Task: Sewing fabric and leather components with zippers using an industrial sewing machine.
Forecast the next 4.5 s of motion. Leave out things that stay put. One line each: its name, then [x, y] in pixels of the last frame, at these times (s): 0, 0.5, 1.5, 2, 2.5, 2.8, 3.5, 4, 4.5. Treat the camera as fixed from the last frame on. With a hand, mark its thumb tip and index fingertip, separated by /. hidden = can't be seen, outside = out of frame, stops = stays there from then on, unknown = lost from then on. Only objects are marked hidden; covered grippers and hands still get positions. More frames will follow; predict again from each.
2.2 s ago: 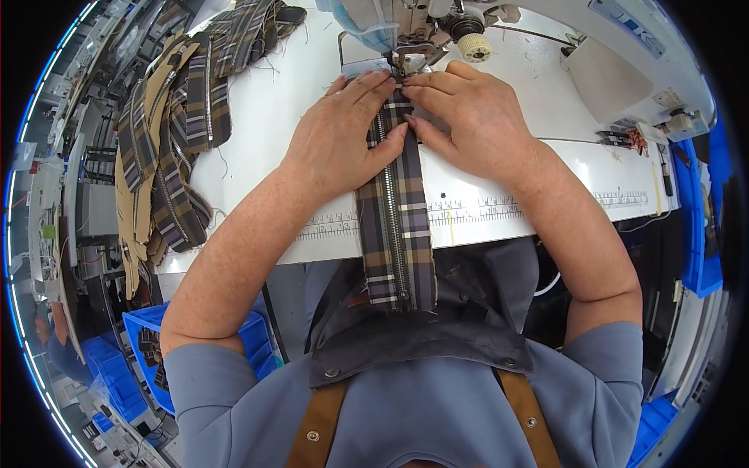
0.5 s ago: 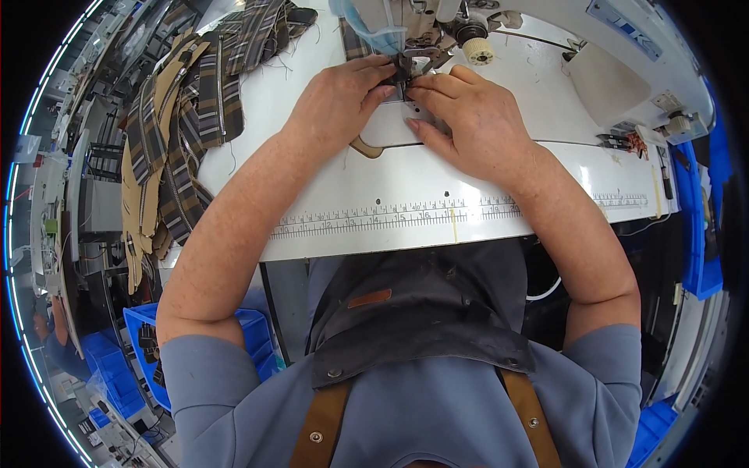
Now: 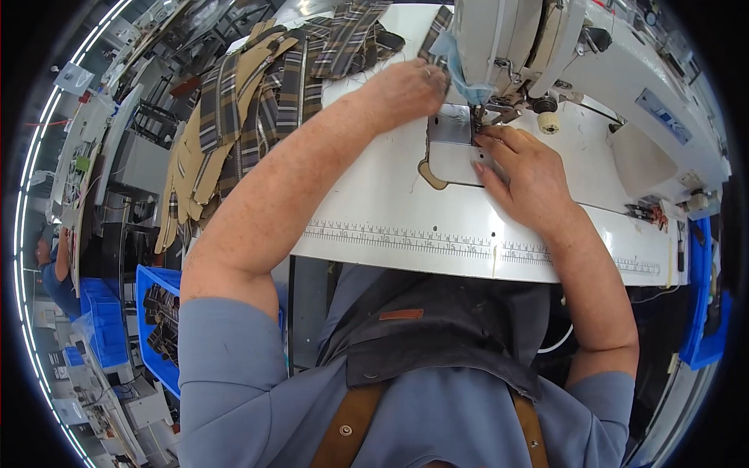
plaid zipper panel with purple and white stripes: [435, 41] [348, 42] [348, 42] [348, 42] [348, 42] hidden hidden hidden hidden
dark plaid zipper panel with mustard stripes: [300, 80] [301, 85] [447, 226] [448, 239] [445, 237] [436, 225] [442, 235] [455, 232] [455, 234]
left hand: [423, 91]/[430, 89] [313, 112]/[312, 95] [435, 351]/[443, 336] [469, 179]/[461, 128] [468, 161]/[442, 130] [466, 159]/[452, 136] [448, 147]/[452, 127] [470, 170]/[467, 135] [465, 165]/[469, 132]
right hand: [484, 165]/[485, 141] [485, 162]/[485, 138] [466, 182]/[467, 155] [479, 166]/[487, 140] [467, 171]/[481, 133] [471, 162]/[471, 160] [475, 166]/[481, 147] [479, 156]/[483, 138] [482, 160]/[483, 139]

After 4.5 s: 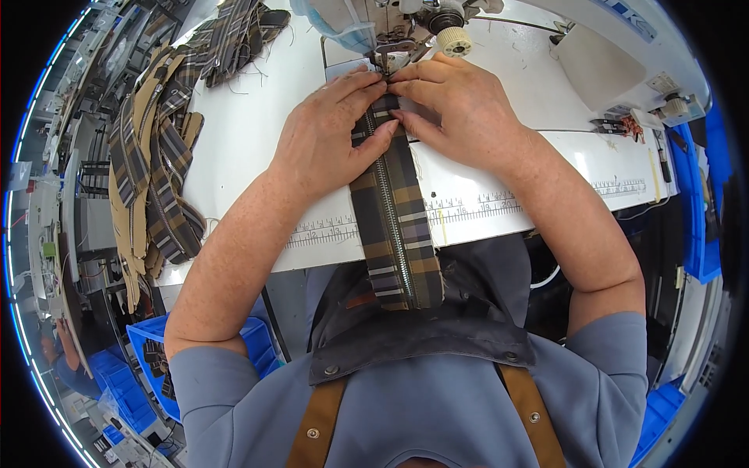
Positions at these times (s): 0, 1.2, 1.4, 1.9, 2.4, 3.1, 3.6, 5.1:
dark plaid zipper panel with mustard stripes: [393, 205] [355, 59] [344, 49] [327, 24] [279, 39] [389, 183] [405, 216] [373, 122]
left hand: [386, 124]/[381, 86] [381, 124]/[378, 92] [380, 115]/[378, 85] [343, 78]/[359, 61] [251, 66]/[270, 50] [357, 77]/[362, 78] [373, 128]/[378, 101] [386, 129]/[379, 85]
right hand: [404, 112]/[400, 89] [405, 116]/[399, 89] [404, 112]/[400, 87] [403, 112]/[399, 88] [401, 109]/[398, 86] [403, 118]/[369, 96] [413, 115]/[397, 102] [406, 118]/[406, 94]

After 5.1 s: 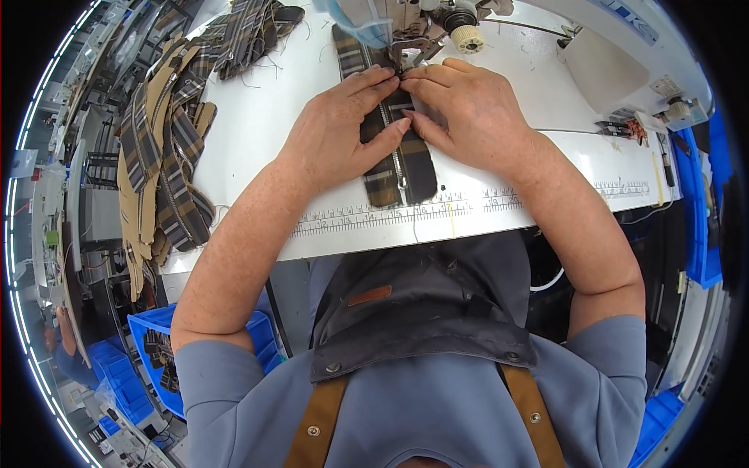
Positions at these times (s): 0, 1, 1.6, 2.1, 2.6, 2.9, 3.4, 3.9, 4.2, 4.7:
dark plaid zipper panel with mustard stripes: [384, 117] [347, 26] [243, 7] [239, 33] [239, 33] [239, 33] [239, 33] [239, 33] hidden hidden
dark plaid zipper panel with mustard stripes: [138, 143] [138, 143] [138, 143] [130, 128] [105, 155] [120, 160] [123, 201] [396, 201] [401, 206] [391, 190]
left hand: [396, 125]/[390, 82] [363, 69]/[372, 51] [234, 47]/[249, 31] [163, 130]/[138, 120] [137, 147]/[127, 119] [153, 157]/[123, 134] [208, 159]/[203, 135] [437, 315]/[473, 310] [380, 186]/[391, 100] [373, 141]/[391, 88]
right hand: [416, 115]/[416, 91] [413, 109]/[413, 89] [422, 109]/[415, 87] [422, 105]/[412, 84] [420, 103]/[410, 84] [420, 104]/[410, 86] [421, 109]/[408, 85] [418, 126]/[399, 109] [425, 118]/[411, 103] [423, 105]/[414, 93]

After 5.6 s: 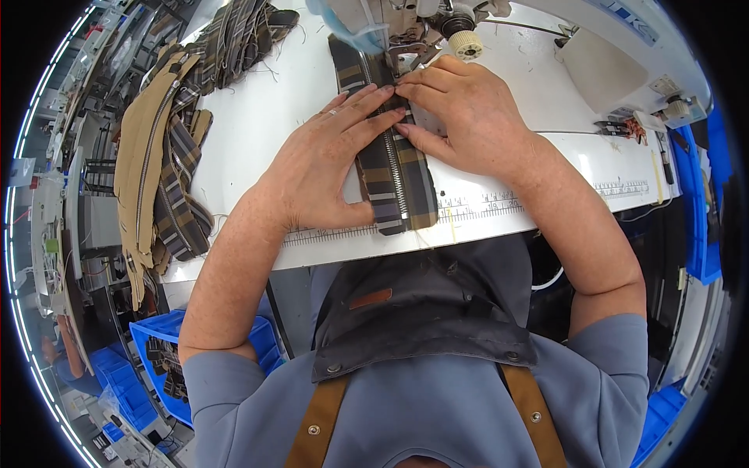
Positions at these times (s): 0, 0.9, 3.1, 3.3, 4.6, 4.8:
dark plaid zipper panel with mustard stripes: [384, 138] [356, 43] [401, 193] [398, 199] [366, 71] [360, 57]
left hand: [367, 197]/[398, 107] [361, 93]/[373, 60] [347, 114]/[386, 88] [348, 113]/[386, 87] [352, 128]/[386, 106] [353, 108]/[380, 88]
right hand: [409, 125]/[409, 91] [406, 120]/[407, 93] [423, 116]/[406, 97] [421, 115]/[411, 92] [408, 121]/[409, 94] [409, 116]/[407, 93]

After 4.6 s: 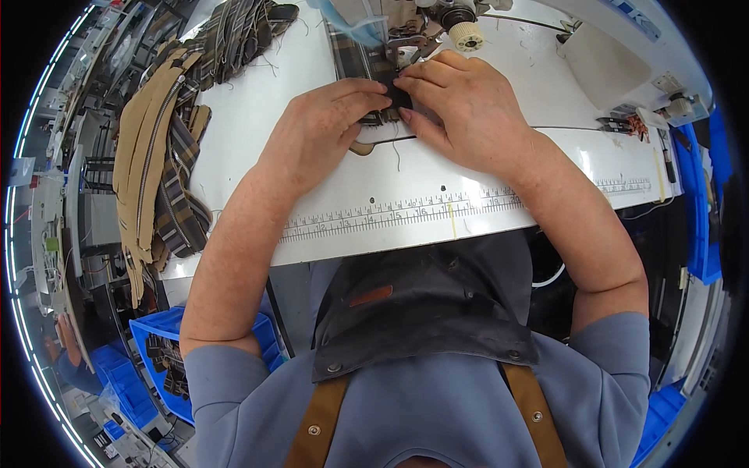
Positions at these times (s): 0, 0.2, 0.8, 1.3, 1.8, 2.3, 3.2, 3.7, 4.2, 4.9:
dark plaid zipper panel with mustard stripes: [365, 64] [359, 50] [339, 30] [281, 3] [233, 33] [233, 33] [233, 33] [233, 33] hidden hidden
purple-brown plaid zipper panel with tan backing: hidden hidden hidden hidden [144, 117] [291, 204] [392, 197] [400, 191] [399, 199] [385, 127]
left hand: [351, 123]/[386, 100] [352, 102]/[380, 82] [338, 19]/[314, 13] outside/[273, 4] [178, 107]/[153, 109] [311, 153]/[303, 143] [384, 95]/[370, 72] [388, 83]/[378, 72] [385, 115]/[378, 88] [402, 148]/[397, 105]
right hand: [408, 115]/[408, 88] [408, 110]/[407, 87] [410, 111]/[404, 86] [418, 108]/[411, 84] [419, 105]/[409, 81] [395, 125]/[399, 120] [417, 115]/[393, 97] [422, 119]/[404, 105] [418, 122]/[414, 93] [412, 125]/[407, 85]

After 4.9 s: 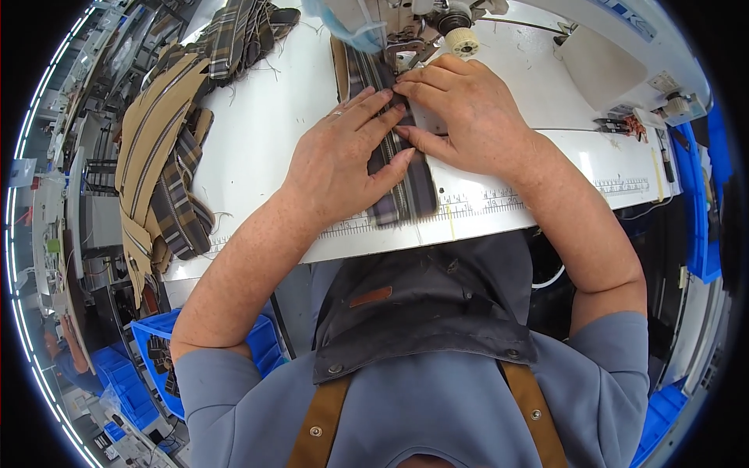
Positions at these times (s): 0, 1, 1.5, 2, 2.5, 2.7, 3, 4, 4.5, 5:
purple-brown plaid zipper panel with tan backing: [384, 131] [347, 38] [347, 43] [245, 214] [364, 183] [383, 204] [387, 207] [387, 143] [369, 80] [350, 43]
left hand: [401, 152]/[396, 110] [375, 84]/[377, 65] [328, 71]/[345, 58] [115, 65]/[97, 73] [352, 83]/[370, 76] [358, 111]/[381, 99] [379, 119]/[389, 88] [391, 122]/[385, 85] [383, 112]/[387, 83] [385, 100]/[385, 73]
right hand: [411, 129]/[406, 89] [408, 120]/[408, 90] [411, 117]/[408, 91] [413, 107]/[397, 77] [417, 118]/[401, 105] [421, 128]/[404, 116] [422, 129]/[404, 117] [409, 124]/[408, 90] stops

